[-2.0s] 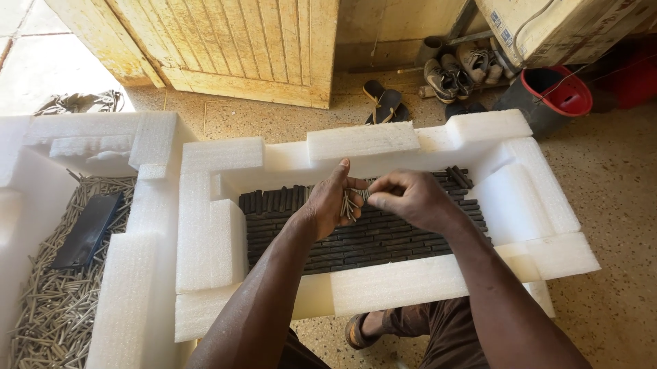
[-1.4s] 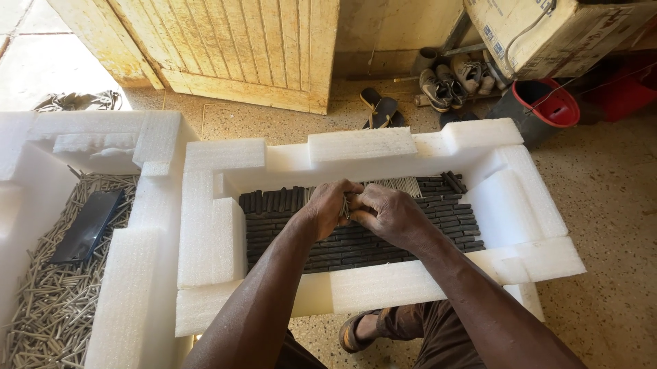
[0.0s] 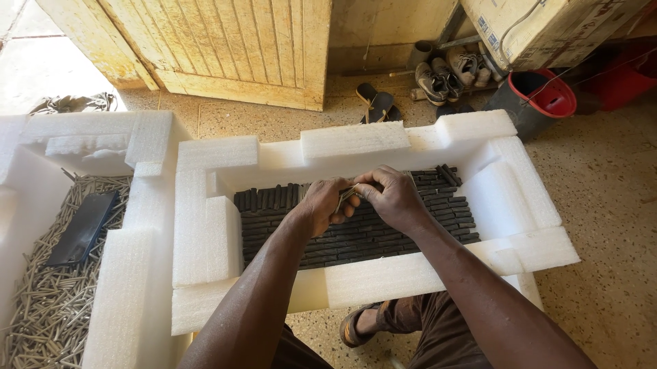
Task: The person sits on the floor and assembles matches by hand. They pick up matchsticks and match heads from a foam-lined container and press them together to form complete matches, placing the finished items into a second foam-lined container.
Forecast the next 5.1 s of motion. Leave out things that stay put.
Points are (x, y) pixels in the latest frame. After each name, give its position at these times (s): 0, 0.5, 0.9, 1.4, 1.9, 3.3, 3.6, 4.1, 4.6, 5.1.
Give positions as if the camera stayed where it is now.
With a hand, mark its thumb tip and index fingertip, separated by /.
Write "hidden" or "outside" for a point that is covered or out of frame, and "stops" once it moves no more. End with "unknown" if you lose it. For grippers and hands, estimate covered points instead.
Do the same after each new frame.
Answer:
handful of thin pale sticks: (344, 199) (355, 193) (358, 191) (359, 191) (359, 190) (353, 190) (354, 187) (353, 183) (353, 186) hidden
small bunch of thin pale sticks: hidden hidden hidden hidden (361, 179) (372, 168) (367, 170) (362, 176) (362, 179) (423, 173)
left hand: (346, 181)/(359, 187) (352, 186)/(361, 187) (355, 185)/(361, 188) (358, 181)/(363, 186) (362, 183)/(363, 187) (352, 180)/(364, 174) (354, 175)/(360, 176) (365, 175)/(363, 182) (368, 178)/(365, 184) (346, 161)/(358, 175)
right hand: (355, 185)/(356, 183) (364, 186)/(363, 184) (367, 189)/(362, 187) (366, 188)/(360, 196) (372, 183)/(363, 193) (378, 177)/(371, 183) (374, 180)/(368, 185) (367, 186)/(363, 190) (368, 188)/(363, 191) (427, 182)/(431, 177)

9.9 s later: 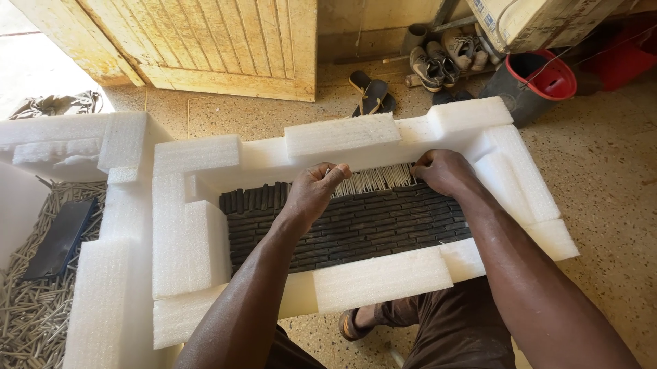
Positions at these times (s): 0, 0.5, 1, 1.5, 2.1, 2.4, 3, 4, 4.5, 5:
handful of thin pale sticks: hidden hidden (330, 188) (329, 190) (316, 187) (315, 174) (314, 166) (302, 155) stops
small bunch of thin pale sticks: hidden hidden hidden hidden hidden (318, 179) (322, 173) (421, 168) stops
left hand: (346, 163)/(352, 174) (344, 161)/(353, 172) (323, 153)/(352, 178) (326, 153)/(353, 178) (297, 139)/(311, 129) (310, 150)/(318, 131) (306, 151)/(318, 139) (314, 158)/(327, 147) stops
right hand: (413, 169)/(417, 166) (414, 169)/(416, 164) (414, 164)/(417, 161) (340, 193)/(340, 193) (319, 201)/(324, 189) (316, 195)/(321, 191) (327, 186)/(324, 186) (427, 173)/(434, 177) (422, 177)/(434, 176) (425, 179)/(432, 179)

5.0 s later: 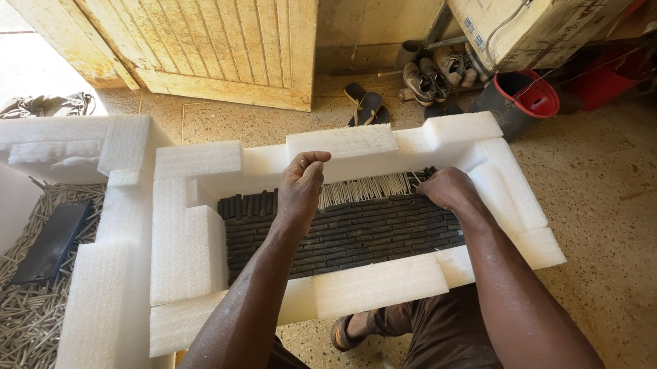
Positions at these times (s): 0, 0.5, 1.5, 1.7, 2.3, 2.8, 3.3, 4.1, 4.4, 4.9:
handful of thin pale sticks: (305, 164) (307, 165) (305, 163) (307, 164) (309, 164) (310, 164) hidden hidden hidden (326, 184)
left hand: (319, 167)/(330, 158) (322, 169)/(333, 159) (325, 170)/(334, 160) (325, 171)/(335, 161) (326, 171)/(335, 162) (325, 173)/(336, 164) (326, 172)/(336, 164) (329, 171)/(337, 164) (329, 171)/(337, 164) (327, 164)/(348, 167)
right hand: (420, 189)/(427, 189) (423, 186)/(427, 185) (416, 185)/(422, 184) (413, 187)/(437, 185) (410, 175)/(425, 184) (413, 183)/(421, 181) (413, 180)/(420, 178) (418, 182)/(421, 179) (413, 182)/(416, 178) (409, 170)/(412, 167)

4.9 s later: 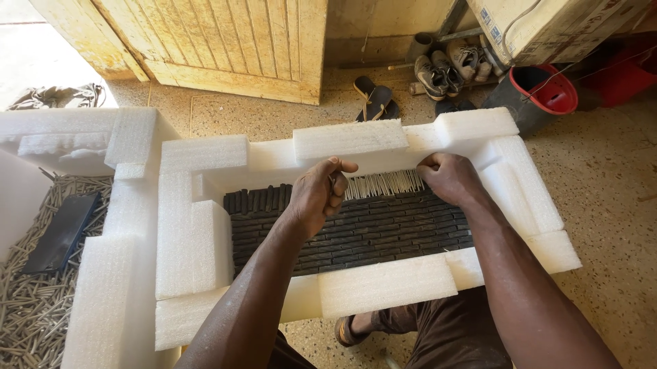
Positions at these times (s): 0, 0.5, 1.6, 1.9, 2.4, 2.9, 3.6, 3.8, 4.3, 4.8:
handful of thin pale sticks: (333, 181) (321, 176) (323, 182) (331, 188) hidden hidden (335, 195) (338, 195) (333, 194) (433, 170)
left hand: (334, 161)/(355, 164) (310, 156)/(333, 146) (313, 164)/(340, 148) (318, 173)/(342, 156) (337, 176)/(357, 163) (332, 170)/(354, 160) (341, 177)/(341, 175) (341, 181)/(339, 181) (332, 181)/(333, 183) (343, 180)/(346, 178)
right hand: (419, 168)/(421, 165) (336, 205)/(340, 199) (325, 190)/(328, 193) (340, 190)/(335, 193) (339, 192)/(334, 196) (338, 190)/(333, 190) (344, 196)/(342, 200) (346, 196)/(343, 201) (341, 192)/(334, 191) (435, 176)/(438, 173)

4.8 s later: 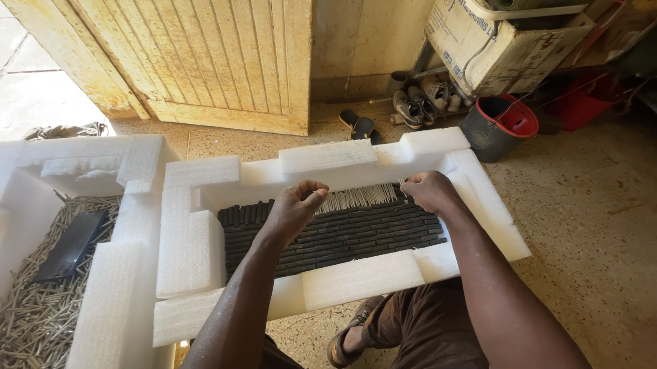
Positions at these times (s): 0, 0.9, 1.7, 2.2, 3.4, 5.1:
left hand: (324, 192)/(327, 191) (329, 192)/(332, 190) (331, 193)/(334, 191) (331, 196)/(335, 195) (335, 205)/(337, 197) (333, 206)/(337, 199)

